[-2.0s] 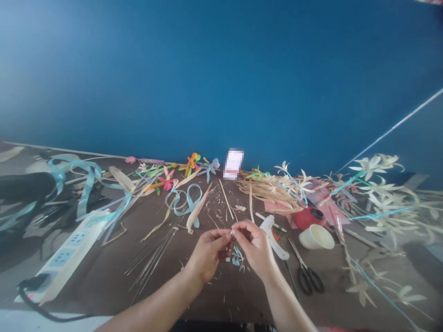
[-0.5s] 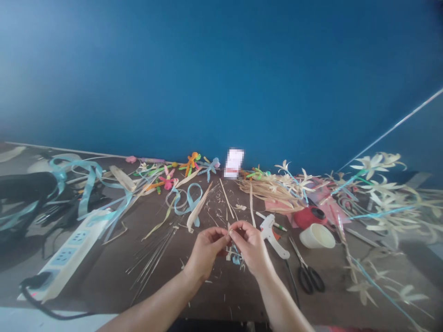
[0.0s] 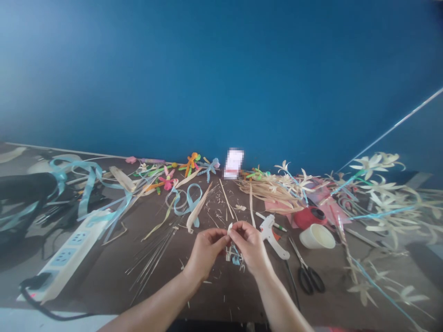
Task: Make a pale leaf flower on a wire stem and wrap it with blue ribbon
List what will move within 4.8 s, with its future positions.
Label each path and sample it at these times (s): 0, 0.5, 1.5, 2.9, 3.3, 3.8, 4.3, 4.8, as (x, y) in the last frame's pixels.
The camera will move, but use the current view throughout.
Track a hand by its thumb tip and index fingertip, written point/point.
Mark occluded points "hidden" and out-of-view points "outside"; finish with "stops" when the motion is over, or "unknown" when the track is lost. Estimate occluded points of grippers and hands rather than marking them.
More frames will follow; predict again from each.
small pale leaf flower on wire stem: (230, 230) (228, 228) (228, 228) (231, 221) (231, 221) (228, 221) stops
left hand: (232, 235)/(232, 236) (230, 234)/(231, 236) (230, 237)/(230, 238) (227, 229)/(225, 222) (228, 232)/(227, 224) (228, 228)/(225, 224) (228, 225)/(225, 223) (229, 224)/(225, 222)
right hand: (230, 230)/(231, 232) (231, 227)/(231, 234) (229, 232)/(231, 233) (234, 219)/(233, 223) (234, 221)/(233, 226) (233, 220)/(231, 225) (231, 223)/(230, 222) (231, 224)/(229, 219)

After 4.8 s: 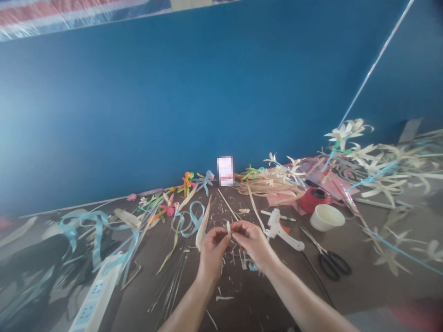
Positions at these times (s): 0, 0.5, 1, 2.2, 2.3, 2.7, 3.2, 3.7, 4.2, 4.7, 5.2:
white hot glue gun: (280, 229) (280, 229) (280, 229) (277, 226) (278, 226) (312, 233) (267, 244) (261, 242) (258, 247) (257, 253) (256, 254)
right hand: (233, 234)/(230, 229) (236, 236)/(234, 223) (232, 238)/(230, 240) (284, 236)/(284, 227) (286, 236)/(284, 228) (303, 243)/(301, 234) (265, 252)/(261, 258) (257, 251)/(257, 256) (253, 259)/(257, 255) (253, 260)/(257, 255) (253, 262)/(256, 257)

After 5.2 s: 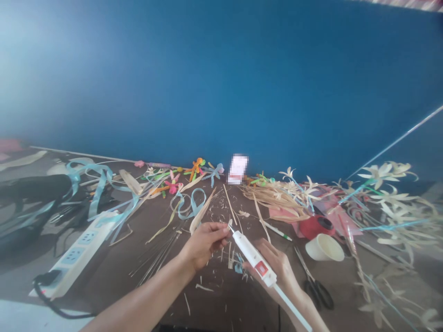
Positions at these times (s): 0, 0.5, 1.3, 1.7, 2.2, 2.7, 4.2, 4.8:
white hot glue gun: (255, 257) (257, 258) (260, 262) (261, 263) (261, 262) (265, 263) (288, 241) (295, 234)
right hand: (249, 264)/(252, 260) (251, 264)/(256, 262) (253, 267)/(257, 264) (253, 268)/(258, 263) (254, 266)/(257, 263) (255, 267)/(257, 261) (288, 256)/(288, 246) (244, 236)/(241, 235)

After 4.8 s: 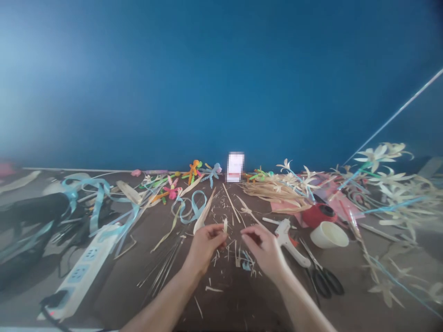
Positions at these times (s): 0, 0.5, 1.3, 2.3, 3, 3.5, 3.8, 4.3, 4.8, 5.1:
small pale leaf flower on wire stem: (225, 226) (217, 228) (219, 225) (225, 218) (226, 218) (226, 219) (226, 220) (226, 221) (226, 219) (224, 217)
pale leaf petal: (244, 210) (246, 210) (241, 205) (233, 216) (231, 218) (231, 218) (231, 219) (230, 220) (230, 218) hidden
left hand: (227, 234)/(225, 227) (220, 236)/(219, 230) (220, 232)/(220, 228) (226, 226)/(226, 221) (226, 226)/(227, 221) (226, 227)/(228, 224) (227, 228)/(229, 225) (226, 228)/(229, 223) (227, 226)/(228, 222) (227, 223)/(226, 221)
right hand: (247, 234)/(244, 234) (253, 211)/(250, 211) (240, 209)/(239, 211) (232, 223)/(232, 225) (231, 226)/(228, 224) (232, 228)/(228, 225) (232, 229)/(229, 227) (232, 229)/(228, 228) (230, 226)/(229, 225) (232, 225)/(231, 223)

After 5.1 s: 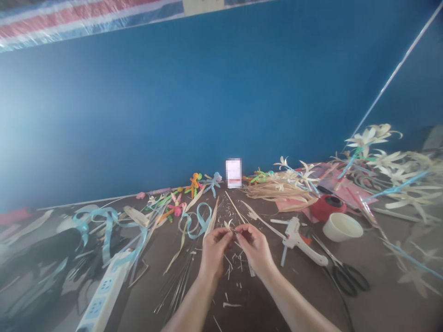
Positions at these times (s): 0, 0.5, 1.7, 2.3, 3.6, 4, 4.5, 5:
small pale leaf flower on wire stem: (229, 227) (228, 229) (231, 228) (230, 230) (232, 237) (230, 233) (234, 222) (232, 226)
pale leaf petal: (252, 216) (252, 216) (252, 216) (252, 216) (253, 215) (253, 216) (257, 224) (245, 231)
left hand: (232, 233)/(232, 230) (232, 234)/(231, 233) (234, 236)/(234, 237) (234, 236)/(236, 235) (234, 245)/(235, 246) (233, 240)/(235, 241) (237, 228)/(237, 229) (235, 232)/(235, 234)
right hand: (238, 234)/(237, 232) (236, 237)/(233, 235) (236, 238)/(241, 242) (236, 238)/(240, 243) (256, 218)/(253, 218) (255, 216)/(253, 218) (256, 223)/(253, 224) (246, 233)/(245, 235)

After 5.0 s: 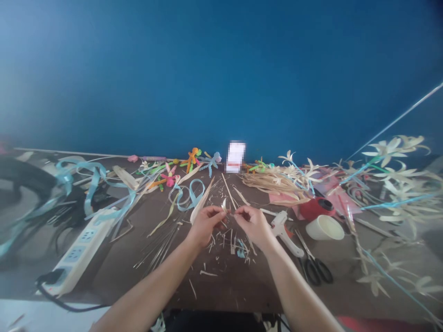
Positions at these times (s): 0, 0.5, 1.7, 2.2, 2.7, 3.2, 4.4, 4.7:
small pale leaf flower on wire stem: (224, 206) (224, 210) (229, 215) (228, 216) (228, 218) (228, 216) (224, 220) (226, 224)
pale leaf petal: (236, 213) (233, 214) (232, 211) (233, 214) (232, 216) (232, 220) (237, 226) (238, 222)
left hand: (226, 212)/(225, 214) (226, 217)/(224, 217) (230, 220)/(231, 219) (229, 222)/(230, 218) (230, 224)/(232, 219) (230, 222)/(230, 222) (229, 221)/(230, 222) (230, 225)/(230, 226)
right hand: (236, 215)/(235, 217) (231, 215)/(233, 218) (232, 220)/(233, 223) (233, 222)/(232, 225) (234, 225)/(232, 228) (234, 227)/(231, 227) (243, 233)/(235, 226) (241, 230)/(236, 223)

